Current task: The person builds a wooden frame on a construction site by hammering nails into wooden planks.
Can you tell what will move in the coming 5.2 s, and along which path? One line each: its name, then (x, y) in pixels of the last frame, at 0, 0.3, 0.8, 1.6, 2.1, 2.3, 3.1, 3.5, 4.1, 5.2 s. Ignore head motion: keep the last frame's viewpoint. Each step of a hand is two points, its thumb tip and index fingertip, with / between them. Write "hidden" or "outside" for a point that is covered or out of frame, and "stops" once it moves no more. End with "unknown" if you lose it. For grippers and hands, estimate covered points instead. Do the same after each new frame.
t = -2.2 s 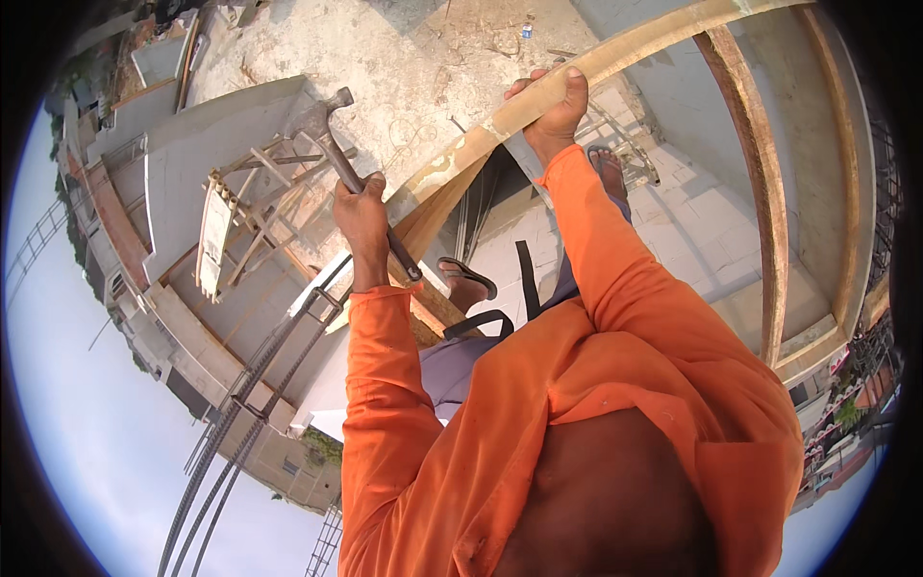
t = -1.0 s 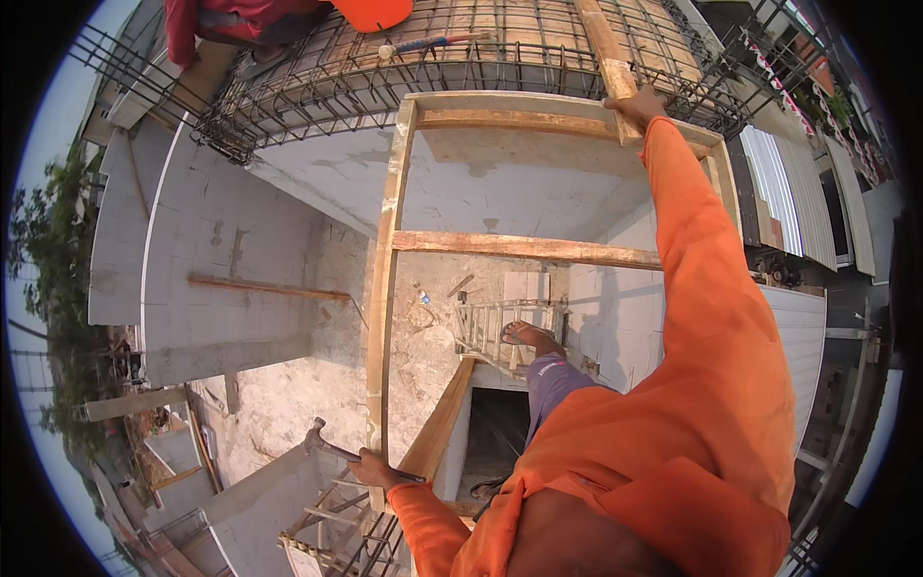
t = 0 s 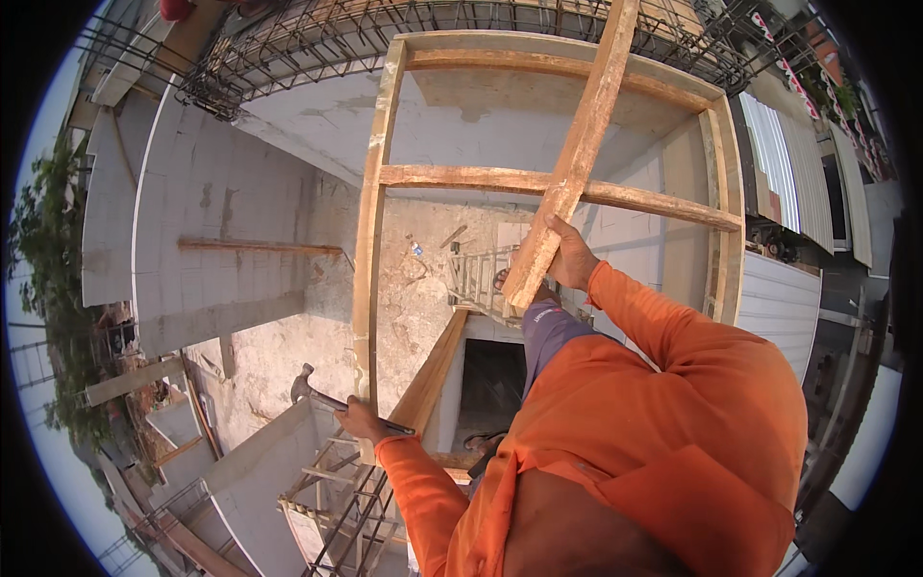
claw hammer: (329, 401) (337, 415) (339, 419) (332, 399) (329, 393) (326, 399) (319, 403) (316, 404) (331, 398) (335, 391)
wooden plank: (588, 137) (574, 174) (627, 158) (655, 157) (573, 180) (555, 233) (522, 324) (535, 321) (478, 335) (476, 332)
left hand: (350, 400)/(340, 406) (353, 408)/(348, 417) (356, 412)/(356, 420) (352, 398)/(351, 405) (349, 394)/(349, 402) (350, 398)/(349, 405) (343, 397)/(339, 410) (342, 398)/(338, 412) (352, 398)/(352, 406) (354, 394)/(356, 400)
right hand: (551, 215)/(531, 224) (556, 222)/(548, 237) (624, 65)/(627, 66) (645, 40)/(634, 42) (583, 214)/(566, 171) (569, 257)/(548, 206) (560, 340)/(527, 305) (568, 332)/(533, 301) (588, 344)/(552, 316) (583, 352)/(544, 323)

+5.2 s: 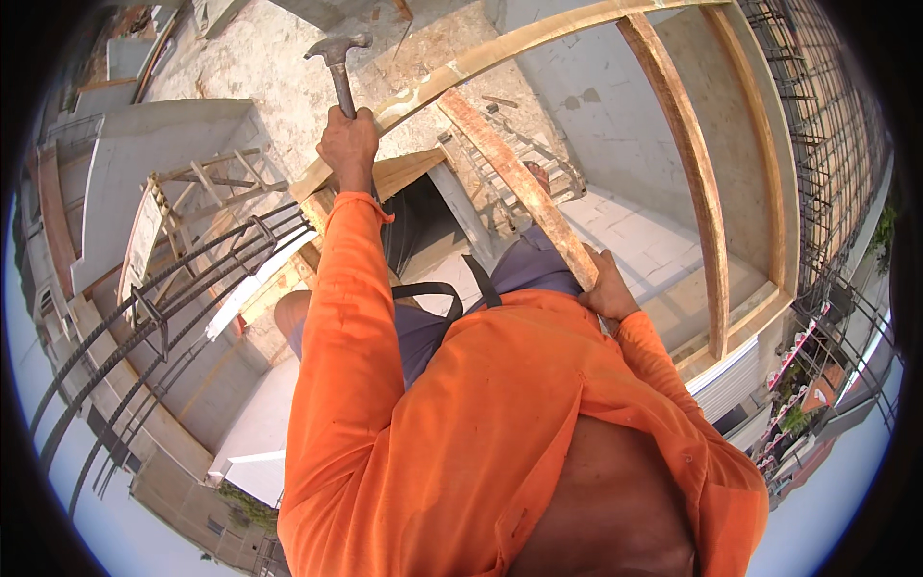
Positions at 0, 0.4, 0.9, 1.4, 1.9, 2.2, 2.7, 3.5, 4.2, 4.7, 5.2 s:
claw hammer: (343, 91) (346, 88) (356, 91) (366, 76) (363, 89) (365, 95) (364, 94) (363, 93) (361, 97) (354, 97) (353, 97)
wooden plank: (522, 185) (526, 178) (541, 183) (557, 171) (544, 185) (549, 194) (549, 191) (549, 200) (542, 195) (525, 202) (524, 202)
left hand: (360, 112)/(350, 120) (363, 110)/(353, 118) (370, 112)/(361, 119) (378, 106)/(370, 110) (376, 112)/(367, 116) (376, 118)/(369, 125) (375, 115)/(368, 122) (375, 117)/(367, 123) stops
right hand: (581, 300)/(580, 245) (586, 297)/(579, 246) (589, 301)/(588, 252) (602, 287)/(598, 238) (577, 297)/(588, 253) (581, 307)/(590, 261) (580, 308)/(587, 261) (575, 309)/(584, 273) (576, 308)/(579, 259) (551, 305)/(566, 263) (555, 305)/(571, 267)

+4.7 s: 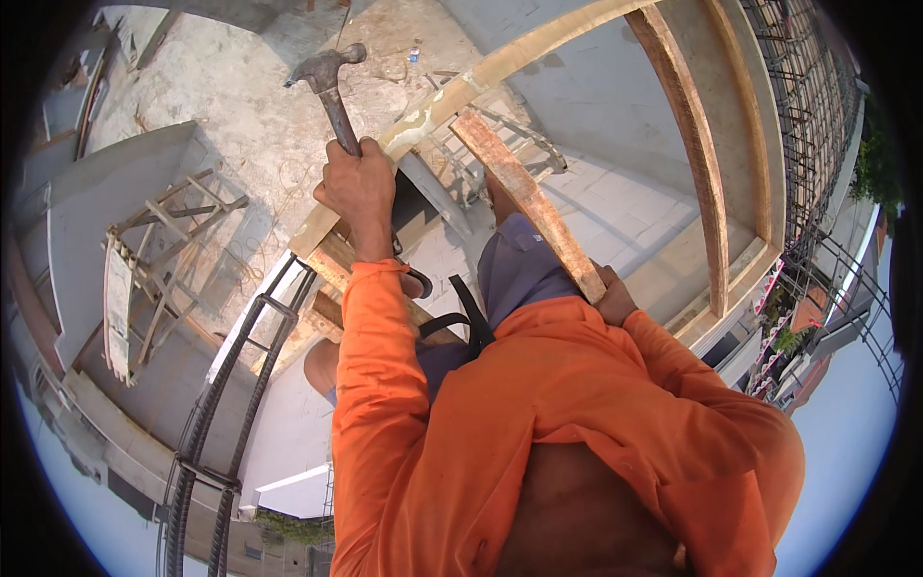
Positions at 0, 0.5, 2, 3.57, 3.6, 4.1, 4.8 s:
claw hammer: (339, 121) (337, 122) (315, 100) (208, 29) (184, 28) (191, 16) (342, 111)
wooden plank: (532, 202) (532, 203) (529, 203) (524, 212) (523, 211) (521, 215) (525, 219)
left hand: (364, 143)/(354, 154) (364, 143)/(354, 155) (324, 133)/(313, 143) (231, 60)/(224, 61) (212, 48)/(206, 51) (218, 37)/(212, 38) (282, 96)/(279, 97)

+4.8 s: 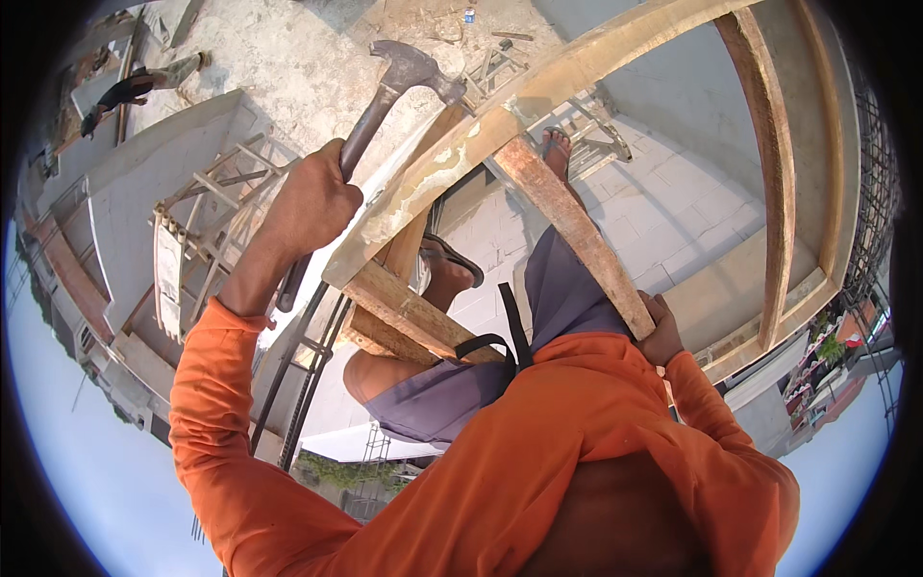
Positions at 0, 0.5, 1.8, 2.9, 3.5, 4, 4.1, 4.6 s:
claw hammer: (363, 134) (372, 143) (118, 117) (146, 111) (355, 135) (364, 150) (331, 132) (325, 134)
left hand: (290, 126)/(287, 127) (310, 160)/(304, 157) (162, 90)/(160, 89) (187, 84)/(187, 84) (271, 125)/(268, 121) (283, 152)/(285, 143) (291, 170)/(290, 158) (280, 163)/(273, 154)

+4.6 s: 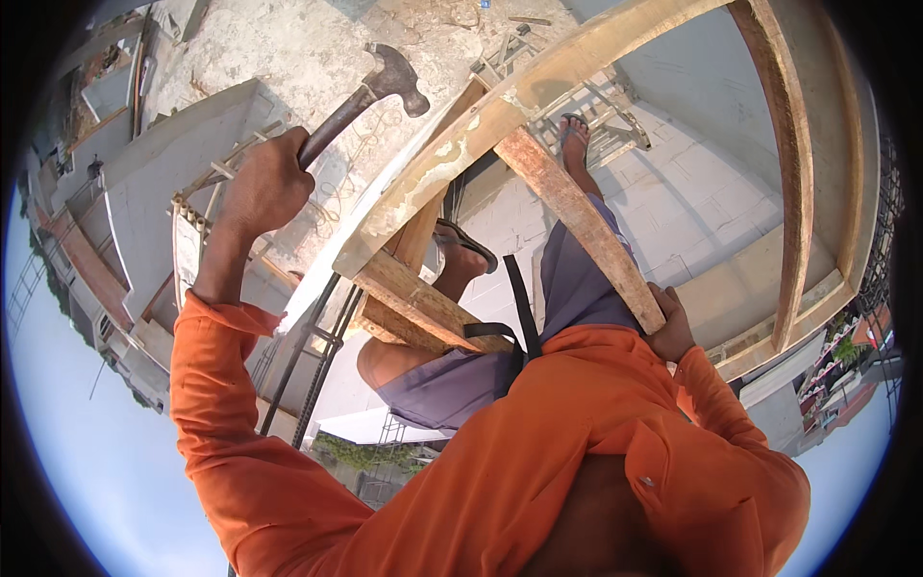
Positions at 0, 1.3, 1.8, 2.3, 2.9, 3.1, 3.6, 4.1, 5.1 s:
claw hammer: (330, 128) (367, 126) (342, 114) (331, 111) (314, 116) (315, 106) (318, 110) (310, 124) (673, 212)
wooden plank: (584, 224) (566, 223) (634, 303) (622, 302) (629, 300) (615, 283) (622, 277) (620, 280) (670, 328)
left hand: (288, 159)/(280, 150) (383, 173)/(376, 165) (372, 133)/(366, 127) (364, 128)/(350, 124) (350, 122)/(330, 125) (350, 121)/(321, 119) (364, 123)/(340, 131) (356, 131)/(329, 141) (640, 245)/(624, 231)
right hand: (633, 329)/(645, 288) (633, 330)/(633, 284) (631, 338)/(669, 292) (658, 371)/(667, 342) (662, 360)/(668, 333) (661, 355)/(668, 328) (663, 354)/(672, 330) (661, 354)/(671, 328) (657, 377)/(662, 372)

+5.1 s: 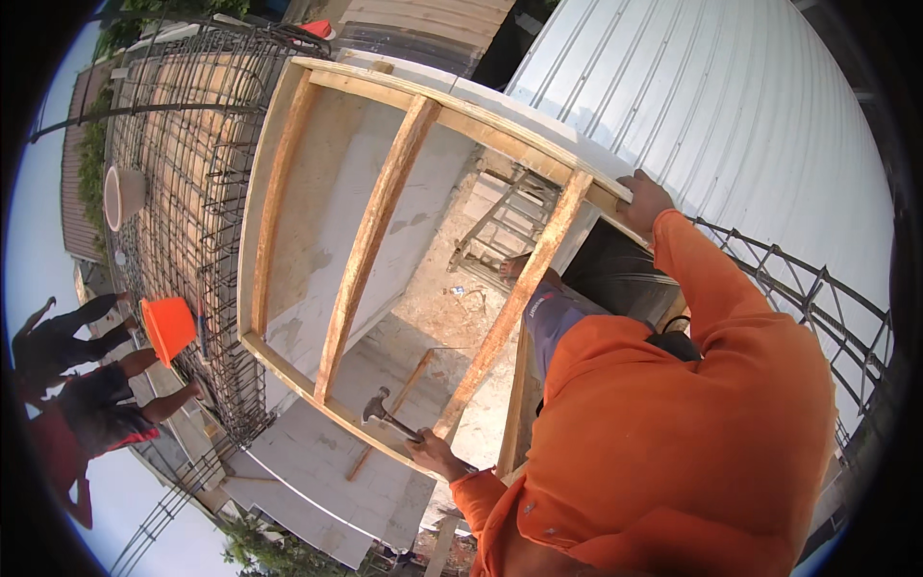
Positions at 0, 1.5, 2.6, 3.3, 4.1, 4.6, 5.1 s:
claw hammer: (401, 427) (458, 282) (454, 348) (453, 340) (466, 301) (486, 243) (478, 234)
left hand: (424, 430)/(422, 438) (478, 311)/(465, 317) (478, 365)/(469, 372) (477, 359)/(464, 365) (474, 328)/(471, 325) (491, 269)/(490, 261) (504, 261)/(506, 262)
right hand: (621, 206)/(622, 183) (609, 216)/(618, 198) (601, 170)/(608, 162) (601, 170)/(606, 160) (571, 152)/(565, 149) (568, 174)/(565, 154) (573, 173)/(564, 153)

